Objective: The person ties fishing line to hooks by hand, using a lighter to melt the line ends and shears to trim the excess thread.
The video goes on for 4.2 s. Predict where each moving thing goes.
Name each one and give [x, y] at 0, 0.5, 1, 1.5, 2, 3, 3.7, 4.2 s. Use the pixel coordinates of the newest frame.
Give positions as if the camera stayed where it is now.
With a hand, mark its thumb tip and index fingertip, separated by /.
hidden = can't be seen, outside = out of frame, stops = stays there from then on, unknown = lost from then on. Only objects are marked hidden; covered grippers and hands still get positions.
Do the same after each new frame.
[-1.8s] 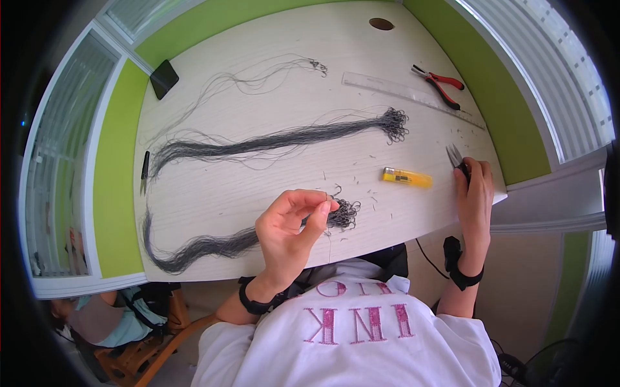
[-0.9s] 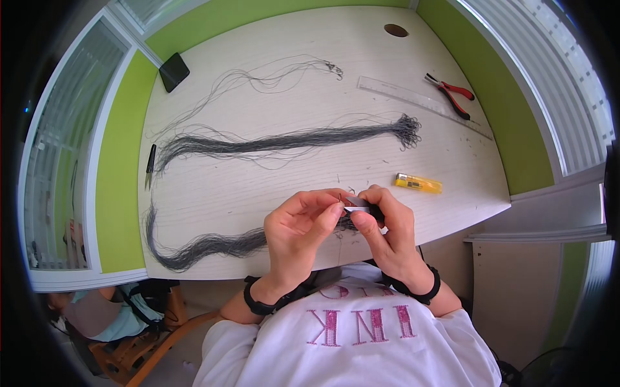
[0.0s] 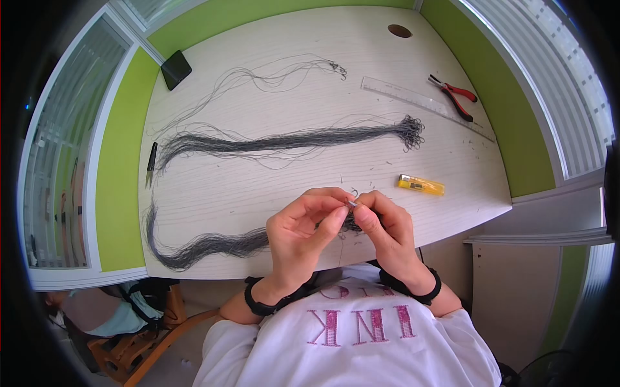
black thread snips: [356, 206] [349, 215] [353, 218] [349, 218] [349, 223] [350, 225] [440, 179] [484, 175]
fishing hook with line: [348, 204] [343, 214] [345, 214] [342, 216] [343, 222] hidden [336, 208] [348, 207]
left hand: [341, 215]/[342, 204] [342, 225]/[336, 222] [341, 223]/[336, 219] [339, 224]/[334, 220] [341, 230]/[335, 224] unknown
right hand: [355, 212]/[352, 216] [358, 215]/[349, 237] [362, 215]/[353, 240] [359, 216]/[353, 244] [359, 219]/[355, 248] [360, 217]/[360, 246] [433, 183]/[431, 184] [421, 192]/[432, 174]

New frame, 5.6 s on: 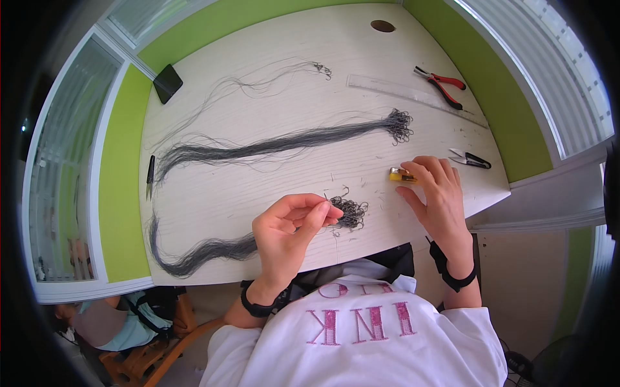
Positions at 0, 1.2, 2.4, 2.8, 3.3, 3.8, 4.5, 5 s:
yellow lighter: [407, 176] [368, 211] [376, 213] [368, 214] [379, 214] [375, 226] [369, 214] [372, 205]
fishing hook with line: [327, 200] [346, 212] [346, 212] [347, 212] [346, 214] [347, 213] [344, 220] [343, 217]
left hand: [322, 206]/[327, 201] [339, 215]/[340, 210] [341, 217]/[341, 212] [340, 217]/[341, 212] [337, 219]/[339, 213] [338, 219]/[340, 213] [335, 224]/[341, 219] [336, 224]/[338, 218]
right hand: [410, 182]/[414, 169] [378, 187]/[377, 227] [380, 188]/[382, 225] [375, 188]/[373, 228] [353, 218]/[356, 213] [367, 220]/[361, 203] [360, 220]/[353, 209] [358, 217]/[359, 216]

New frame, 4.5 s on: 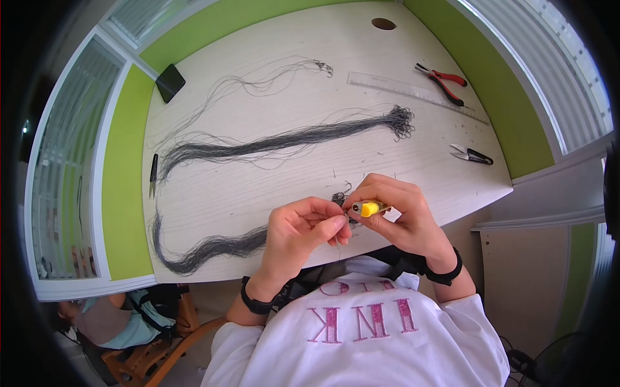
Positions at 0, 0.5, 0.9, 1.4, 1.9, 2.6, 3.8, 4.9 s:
yellow lighter: [371, 208] [373, 200] [370, 205] [387, 198] [432, 96] [424, 89] [313, 39] [489, 148]
fishing hook with line: [346, 215] [345, 211] [344, 212] [364, 204] [417, 110] [409, 102] hidden hidden
left hand: [337, 219]/[343, 214] [338, 219]/[340, 213] [338, 220]/[334, 215] [338, 230]/[341, 225] [175, 173]/[180, 187] [181, 150]/[182, 150] [242, 211]/[244, 211] [344, 166]/[352, 146]
right hand: [363, 215]/[355, 204] [360, 211]/[361, 210] [360, 216]/[360, 211] [371, 215]/[372, 211] [426, 110]/[432, 120] [413, 103]/[424, 110] [325, 47]/[328, 38] [455, 196]/[449, 187]

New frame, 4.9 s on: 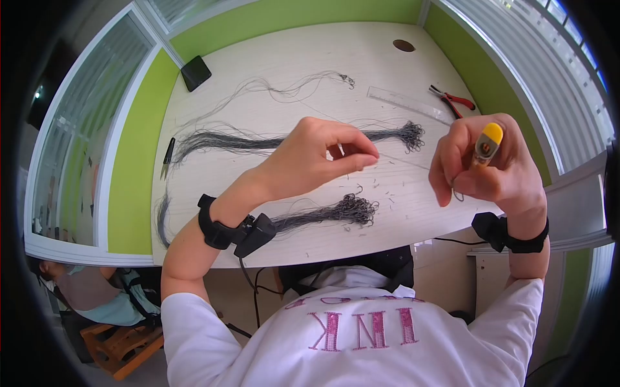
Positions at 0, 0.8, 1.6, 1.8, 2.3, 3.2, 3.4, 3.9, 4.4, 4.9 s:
black thread snips: [472, 173] [472, 173] [472, 173] [472, 173] [472, 173] [477, 163] [409, 203] [361, 209] [358, 212] [353, 219]
yellow lighter: [487, 145] [405, 197] [389, 198] [382, 202] [387, 214] [431, 193] stops
fishing hook with line: [457, 190] [381, 210] [358, 206] [353, 206] [358, 197] [355, 202] [352, 197] [351, 204] [354, 208] [351, 217]
left hand: [364, 163]/[372, 147] [371, 206]/[373, 203] [351, 213]/[351, 207] [346, 212]/[346, 206] [351, 206]/[349, 199] [348, 209]/[346, 200] [349, 209]/[346, 199] [347, 215]/[344, 205] [350, 216]/[347, 209] [353, 223]/[345, 220]
right hand: [460, 182]/[456, 177] [400, 219]/[390, 209] [372, 211]/[369, 200] [368, 209]/[363, 197] [371, 208]/[374, 195] [479, 175]/[484, 170] [416, 212]/[409, 194] [368, 212]/[358, 223] [363, 211]/[356, 223] [365, 215]/[363, 245]

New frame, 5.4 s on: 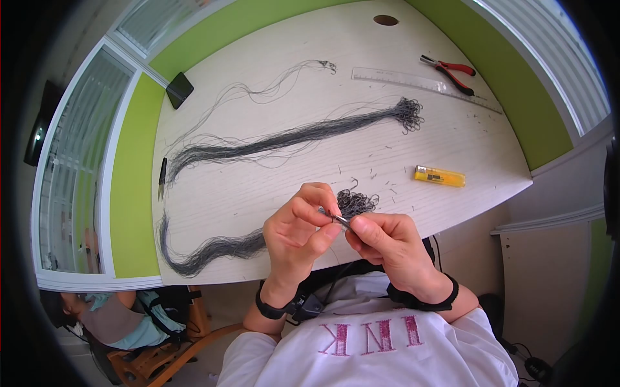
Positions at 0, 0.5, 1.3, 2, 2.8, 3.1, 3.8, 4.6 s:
black thread snips: [344, 223] [343, 219] [348, 226] [351, 231] [354, 234] [354, 234] [496, 154] [492, 150]
fishing hook with line: [335, 220] [338, 217] [335, 216] [334, 216] [336, 218] [336, 219] [326, 203] [328, 202]
right hand: [356, 216]/[358, 253] [354, 216]/[355, 247] [355, 216]/[358, 252] [355, 212]/[362, 257] [356, 211]/[363, 257] [356, 212]/[364, 258] [492, 153]/[501, 149] unknown

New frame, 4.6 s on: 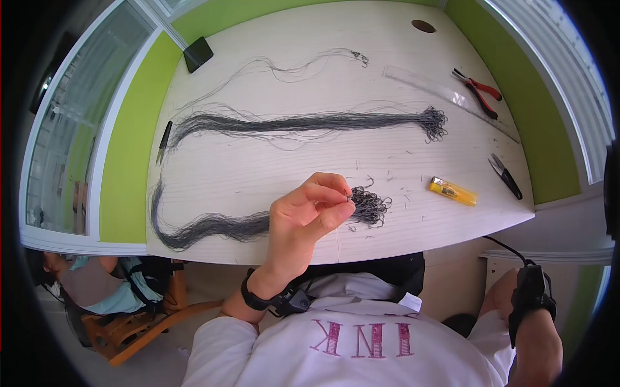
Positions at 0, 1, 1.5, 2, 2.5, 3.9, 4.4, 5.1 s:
yellow lighter: [453, 192] [453, 192] [453, 192] [451, 191] [424, 196] [388, 215] [384, 215] [383, 220]
fishing hook with line: [349, 198] [371, 213] [368, 212] [360, 201] [374, 215] [362, 211] [360, 214] [359, 217]
left hand: [346, 213]/[344, 205] [362, 221]/[359, 215] [364, 221]/[364, 214] [358, 212]/[354, 204] [371, 225]/[366, 215] [355, 217]/[348, 212] [356, 221]/[352, 217] [353, 224]/[355, 205]

